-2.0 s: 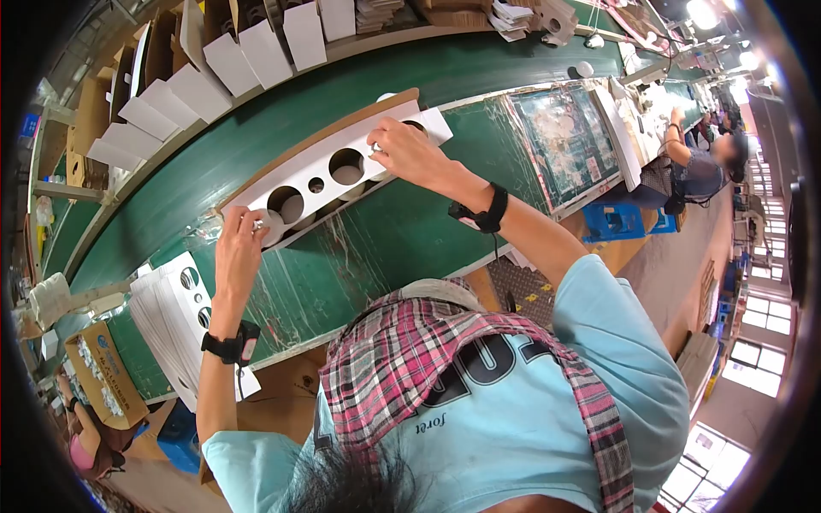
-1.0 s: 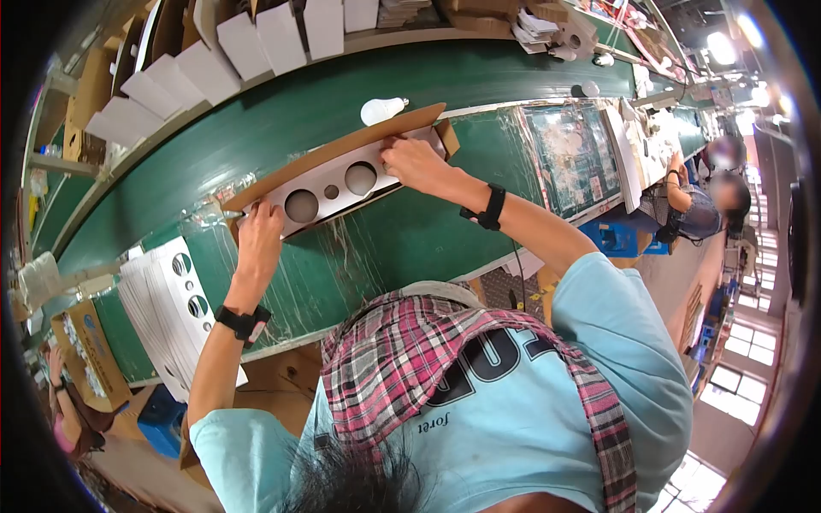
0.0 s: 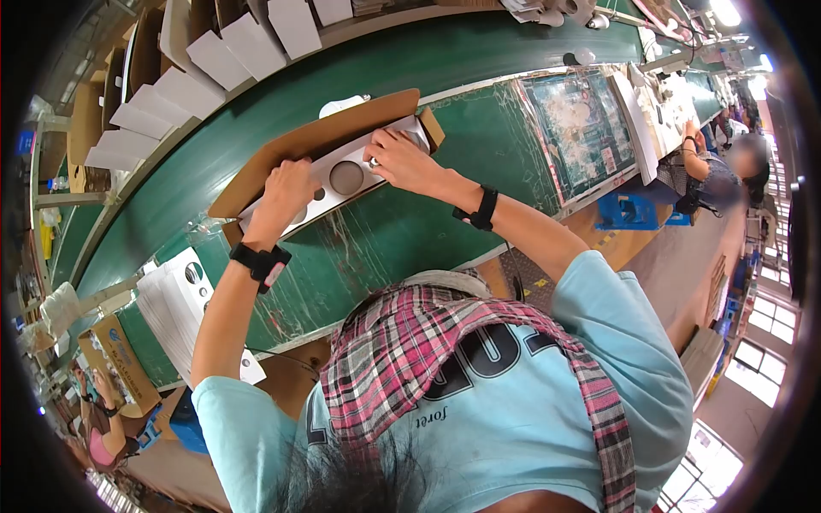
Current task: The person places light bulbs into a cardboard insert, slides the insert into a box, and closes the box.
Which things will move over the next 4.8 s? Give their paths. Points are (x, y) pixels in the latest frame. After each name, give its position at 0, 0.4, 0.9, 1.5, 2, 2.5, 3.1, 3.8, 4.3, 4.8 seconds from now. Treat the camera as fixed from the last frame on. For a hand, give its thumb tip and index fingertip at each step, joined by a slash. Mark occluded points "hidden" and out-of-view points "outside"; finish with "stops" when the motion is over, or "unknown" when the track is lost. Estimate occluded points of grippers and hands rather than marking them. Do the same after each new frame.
white insert with holes: (332, 185) (330, 184) (332, 185) (336, 186) (334, 185) (330, 185) (329, 185) (356, 64) (340, 70) (340, 70)
long white cardboard box: (327, 173) (327, 173) (327, 173) (327, 173) (327, 173) (327, 173) (327, 179) (357, 63) (339, 72) (339, 72)
white light bulb: (341, 106) (341, 106) (341, 106) (341, 106) (341, 106) (341, 106) (341, 106) (341, 106) (215, 148) (311, 105)
left hand: (316, 183)/(304, 163) (313, 190)/(299, 160) (318, 186)/(302, 163) (313, 176)/(311, 164) (311, 186)/(305, 162) (313, 203)/(310, 181) (274, 244)/(277, 235) (273, 117)/(276, 104) (239, 188)/(216, 167) (323, 180)/(285, 158)
right hand: (374, 168)/(372, 160) (371, 169)/(368, 162) (373, 168)/(369, 160) (378, 169)/(373, 160) (379, 171)/(370, 157) (390, 167)/(379, 148) (416, 183)/(409, 172) (438, 70)/(434, 68) (378, 120)/(369, 114) (317, 163)/(306, 149)

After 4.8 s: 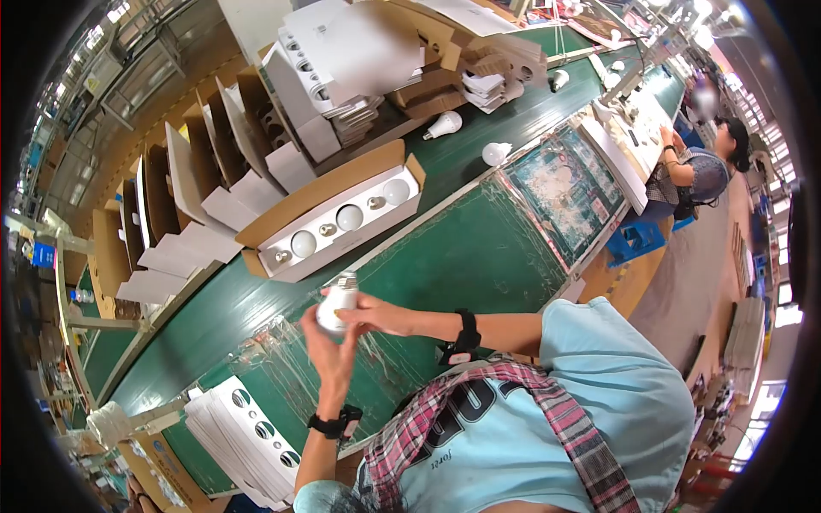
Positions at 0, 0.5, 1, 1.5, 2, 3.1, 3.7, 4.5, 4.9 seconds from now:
long white cardboard box: (366, 49) (366, 49) (372, 31) (260, 322) (382, 340) (394, 301) (392, 286) (391, 294) (385, 302)
white light bulb: (337, 304) (480, 266) (471, 251) (484, 270) (505, 280) (403, 318) (408, 284) (391, 302) (378, 323)
left hand: (350, 322)/(314, 307) (389, 120)/(390, 98) (391, 55)/(386, 43) unknown
right hand: (343, 312)/(330, 296) (471, 266)/(462, 266) (466, 253)/(454, 254) (477, 273)/(463, 266) (506, 279)/(495, 263) (399, 300)/(398, 293) (398, 282)/(398, 267) (401, 299)/(385, 284) (404, 328)/(372, 304)

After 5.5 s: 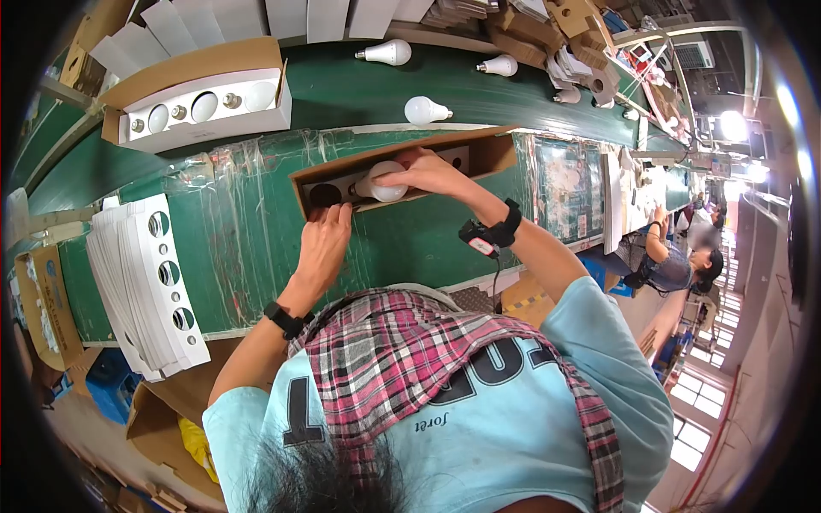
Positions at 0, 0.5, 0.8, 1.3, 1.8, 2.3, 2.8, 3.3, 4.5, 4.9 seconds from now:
long white cardboard box: (400, 172) (398, 170) (373, 184) (343, 203) (347, 204) (352, 202) (355, 202) (359, 202) (362, 190) (362, 190)
white light bulb: (382, 182) (359, 183) (310, 206) stops
white light bulb: (426, 110) (426, 110) (426, 110) (375, 126) (443, 124) (398, 187) (373, 199) stops
white light bulb: (499, 65) (499, 65) (499, 65) (499, 65) (499, 65) (499, 65) (499, 65) (429, 55) (455, 219) (432, 168)
left hand: (336, 232)/(344, 208) (339, 225)/(344, 217) (299, 242)/(311, 223) (314, 258)/(317, 222) (322, 242)/(336, 224) (336, 235)/(352, 217) (342, 237)/(354, 221) (346, 245)/(353, 223) (395, 223)/(398, 183) (207, 107)/(209, 91)
right hand: (380, 182)/(390, 174) (342, 200)/(370, 172) (391, 190)/(395, 177) (384, 127)/(373, 99) (478, 122)/(463, 93) (387, 196)/(406, 178) (363, 207)/(391, 186) (445, 45)/(453, 61) (478, 247)/(470, 183) (436, 184)/(450, 159)

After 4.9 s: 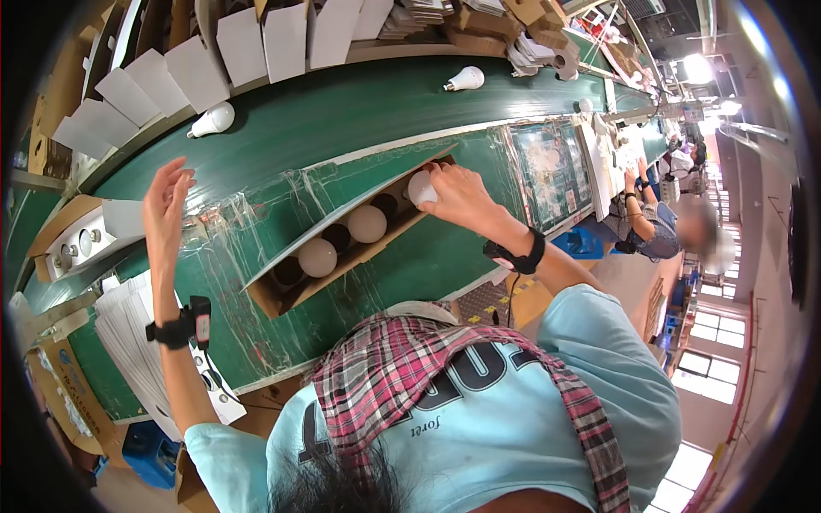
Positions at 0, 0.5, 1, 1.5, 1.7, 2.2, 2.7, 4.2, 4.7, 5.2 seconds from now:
white light bulb: (213, 119) (204, 122) (155, 157) (345, 279) (378, 279) (343, 244) stops
white light bulb: (466, 80) (466, 80) (466, 80) (466, 80) (466, 80) (466, 80) (466, 80) (477, 82) (335, 373) (334, 382)
white insert with holes: hidden hidden hidden hidden hidden (185, 352) (185, 352) (202, 340) (206, 292) (237, 312)
left hand: (185, 177)/(183, 159) (220, 130)/(197, 109) (152, 157)/(142, 149) (341, 341)/(292, 254) (379, 328)/(345, 253) (312, 297)/(325, 274) (305, 310)/(314, 293) (215, 387)/(202, 385) (207, 380)/(219, 344) (251, 380)/(251, 340)
right hand: (428, 203)/(437, 175) (423, 213)/(418, 190) (424, 214)/(420, 186) (402, 271)/(384, 229) (430, 275)/(421, 241) (367, 253)/(361, 239) (363, 249)/(354, 236) (473, 96)/(476, 80) (352, 380)/(323, 354) (332, 394)/(324, 363)

